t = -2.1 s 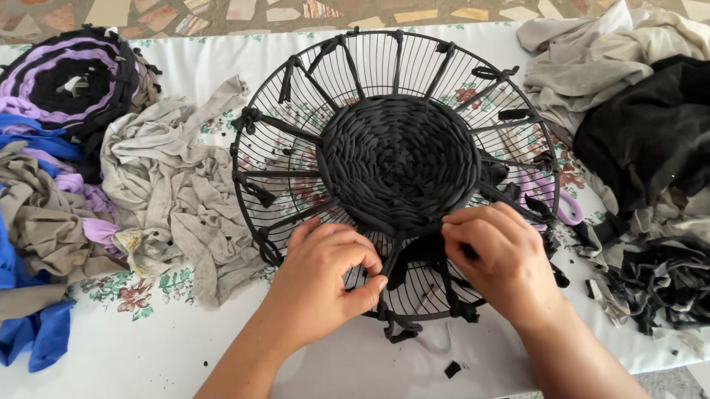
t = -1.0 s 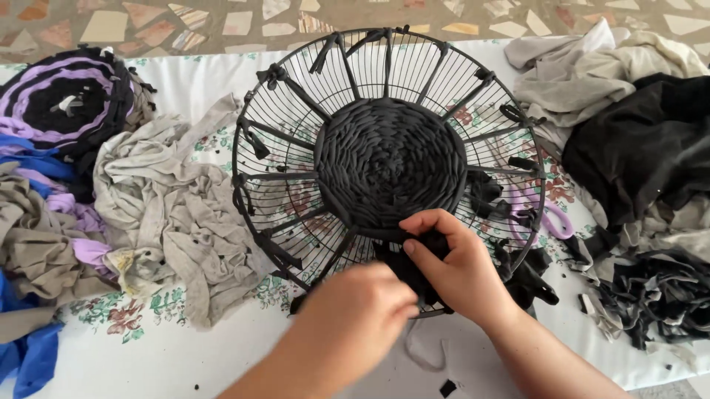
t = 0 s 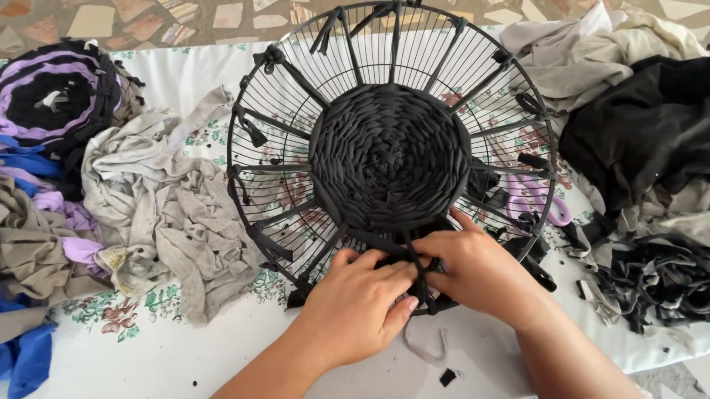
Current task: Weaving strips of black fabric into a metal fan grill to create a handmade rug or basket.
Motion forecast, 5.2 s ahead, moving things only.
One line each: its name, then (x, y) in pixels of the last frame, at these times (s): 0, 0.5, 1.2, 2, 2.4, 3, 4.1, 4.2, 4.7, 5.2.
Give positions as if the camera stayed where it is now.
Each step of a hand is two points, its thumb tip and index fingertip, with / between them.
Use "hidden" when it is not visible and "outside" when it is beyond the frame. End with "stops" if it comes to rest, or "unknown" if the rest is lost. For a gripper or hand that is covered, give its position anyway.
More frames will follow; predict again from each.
wire fan grill with woven black center: (390, 158) (394, 157) (387, 159) (388, 155) (394, 156) (393, 160) (352, 158) (351, 157) (352, 156) (351, 149)
long black fabric strip: (394, 248) (447, 229) (408, 241) (401, 247) (462, 210) (495, 222) (367, 239) (375, 233) (389, 236) (435, 211)
left hand: (410, 303)/(411, 273) (381, 270)/(340, 281) (363, 258)/(343, 250) (429, 316)/(400, 293) (431, 308)/(394, 287) (380, 278)/(379, 253) (320, 245)/(286, 221) (326, 245)/(289, 220) (328, 230)/(300, 234) (376, 272)/(350, 263)
right hand: (430, 280)/(413, 250) (478, 245)/(451, 212) (444, 257)/(423, 232) (429, 270)/(419, 245) (496, 211)/(496, 207) (573, 215)/(577, 178) (396, 260)/(390, 246) (413, 237)/(411, 230) (432, 224)/(419, 217) (481, 218)/(475, 204)

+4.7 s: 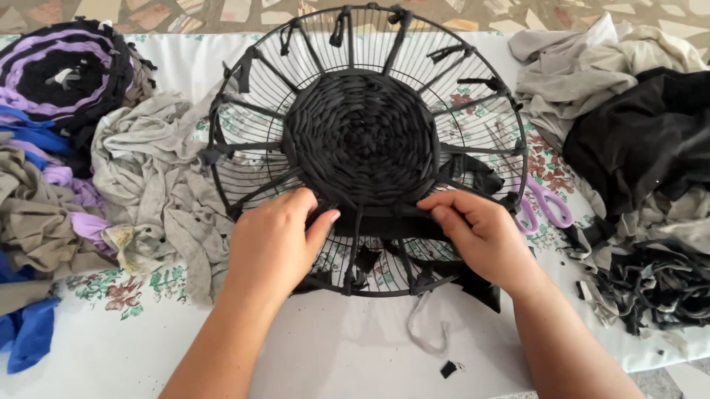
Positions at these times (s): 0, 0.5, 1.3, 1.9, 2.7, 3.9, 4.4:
wire fan grill with woven black center: (362, 144) (361, 137) (366, 142) (381, 132) (394, 144) (389, 137) (400, 145)
long black fabric strip: (394, 224) (439, 202) (413, 223) (410, 226) (495, 200) (450, 207) (449, 232)
left hand: (335, 215)/(307, 218) (380, 257)/(356, 248) (423, 304)/(391, 282) (404, 268)/(410, 257) (350, 238)/(356, 220) (354, 240)/(362, 225) (370, 229)/(376, 220)
right hand: (437, 213)/(424, 207) (485, 209)/(479, 196) (470, 223)/(435, 200) (429, 263)/(417, 246) (576, 157)/(569, 155) (482, 210)/(479, 206) (459, 221)/(462, 224)

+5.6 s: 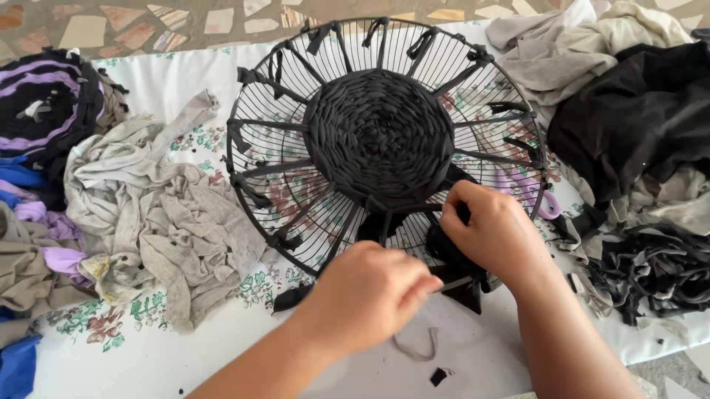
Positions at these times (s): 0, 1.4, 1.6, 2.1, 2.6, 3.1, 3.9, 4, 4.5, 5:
wire fan grill with woven black center: (380, 144) (374, 139) (372, 139) (370, 150) (374, 144) (381, 148) (395, 150) (395, 152) (398, 154) (401, 153)
long black fabric strip: (427, 208) (430, 200) (438, 198) (386, 226) (392, 239) (427, 241) (484, 201) (476, 234) (418, 235) (460, 211)
left hand: (435, 291)/(421, 284) (377, 224)/(381, 220) (394, 248)/(406, 234) (360, 247)/(341, 253) (443, 310)/(399, 297) (428, 296)/(416, 272) (305, 177)/(294, 166) (312, 183)/(295, 168) (329, 165)/(308, 148) (350, 158)/(349, 148)
right hand: (447, 210)/(452, 208) (452, 194)/(457, 191) (446, 198)/(452, 192) (414, 240)/(417, 230) (426, 253)/(403, 218) (433, 259)/(423, 245) (521, 209)/(521, 201) (501, 206)/(496, 207) (441, 253)/(421, 249) (511, 192)/(485, 180)

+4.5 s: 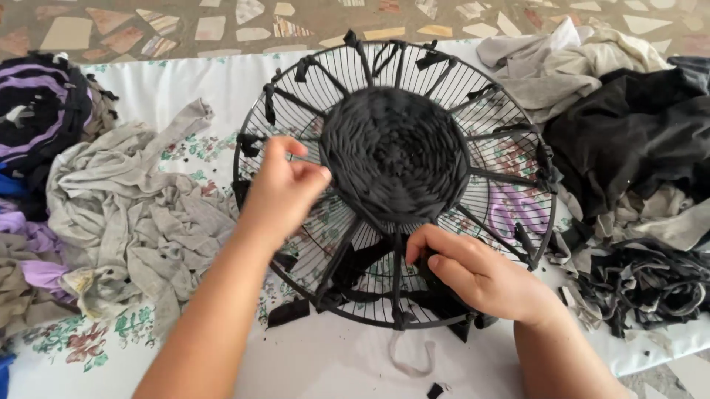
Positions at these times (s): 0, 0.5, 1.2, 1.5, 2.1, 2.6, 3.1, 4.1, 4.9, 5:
wire fan grill with woven black center: (394, 163) (398, 163) (385, 170) (396, 161) (387, 166) (387, 167) (388, 165) (383, 177) stops
long black fabric strip: (413, 246) (455, 222) (403, 245) (400, 262) (461, 214) (425, 253) (415, 266) (436, 224) (409, 244) (403, 257)
left hand: (324, 172)/(303, 153) (347, 168)/(347, 158) (382, 259)/(344, 260) (386, 274)/(377, 271) (323, 213)/(318, 194) (396, 262)/(400, 190) (385, 263)/(381, 262) (300, 253)/(302, 210) (316, 149)/(315, 124) (310, 144)/(313, 125)
right hand: (435, 265)/(416, 260) (506, 205)/(480, 192) (440, 257)/(434, 245) (398, 291)/(406, 244) (526, 185)/(516, 180) (457, 252)/(438, 243) (421, 279)/(411, 236) (475, 192)/(465, 190) (404, 256)/(409, 234) (399, 274)/(399, 245)

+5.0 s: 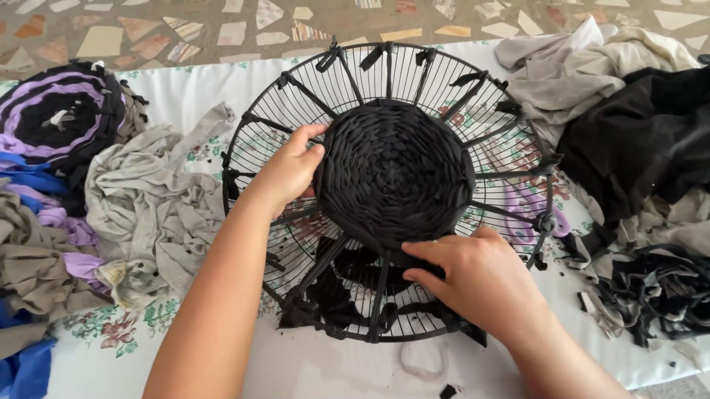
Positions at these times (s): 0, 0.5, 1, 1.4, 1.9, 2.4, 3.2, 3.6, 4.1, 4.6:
wire fan grill with woven black center: (394, 177) (397, 179) (388, 177) (388, 175) (390, 175) (346, 169) (359, 168) (380, 163) (383, 159) (380, 171)
long black fabric strip: (413, 259) (399, 296) (434, 246) (451, 274) (443, 256) (404, 234) (436, 238) (398, 258) (392, 249) (408, 235)
left hand: (322, 148)/(325, 128) (323, 147)/(319, 129) (334, 168)/(300, 121) (457, 323)/(442, 289) (446, 322)/(434, 250) (345, 269)/(359, 236) (421, 288)/(413, 242) (386, 279)/(393, 249) (380, 273)/(388, 230) (299, 244)/(338, 217)
right hand: (409, 276)/(409, 247) (439, 329)/(440, 329) (472, 227)/(466, 200) (452, 279)/(438, 263) (469, 260)/(441, 235) (428, 242)/(413, 219) (465, 233)/(447, 217) (413, 270)/(411, 262) (408, 256)/(409, 253) (437, 235)/(426, 218)

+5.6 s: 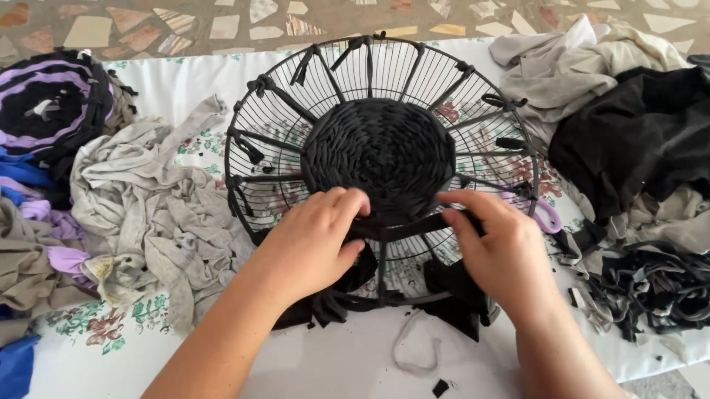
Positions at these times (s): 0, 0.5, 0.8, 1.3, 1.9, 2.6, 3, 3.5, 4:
wire fan grill with woven black center: (378, 166) (371, 160) (365, 164) (367, 158) (368, 163) (374, 162) (376, 164) (371, 169) (369, 170)
long black fabric strip: (416, 227) (427, 216) (416, 221) (372, 263) (380, 236) (364, 256) (369, 256) (377, 264) (382, 261)
left hand: (356, 251)/(361, 220) (307, 240)/(354, 199) (395, 236)/(395, 196) (342, 253)/(352, 242) (310, 211)/(305, 204) (318, 202)/(304, 174) (318, 229)/(326, 212) (328, 226)/(326, 221) (319, 230)/(319, 222)
right hand: (443, 219)/(439, 200) (470, 198)/(466, 184) (434, 224)/(423, 202) (408, 286)/(388, 267) (435, 241)/(435, 239) (423, 268)/(411, 273) (419, 264)/(408, 268) (419, 260)/(408, 264) (390, 279)/(385, 254)

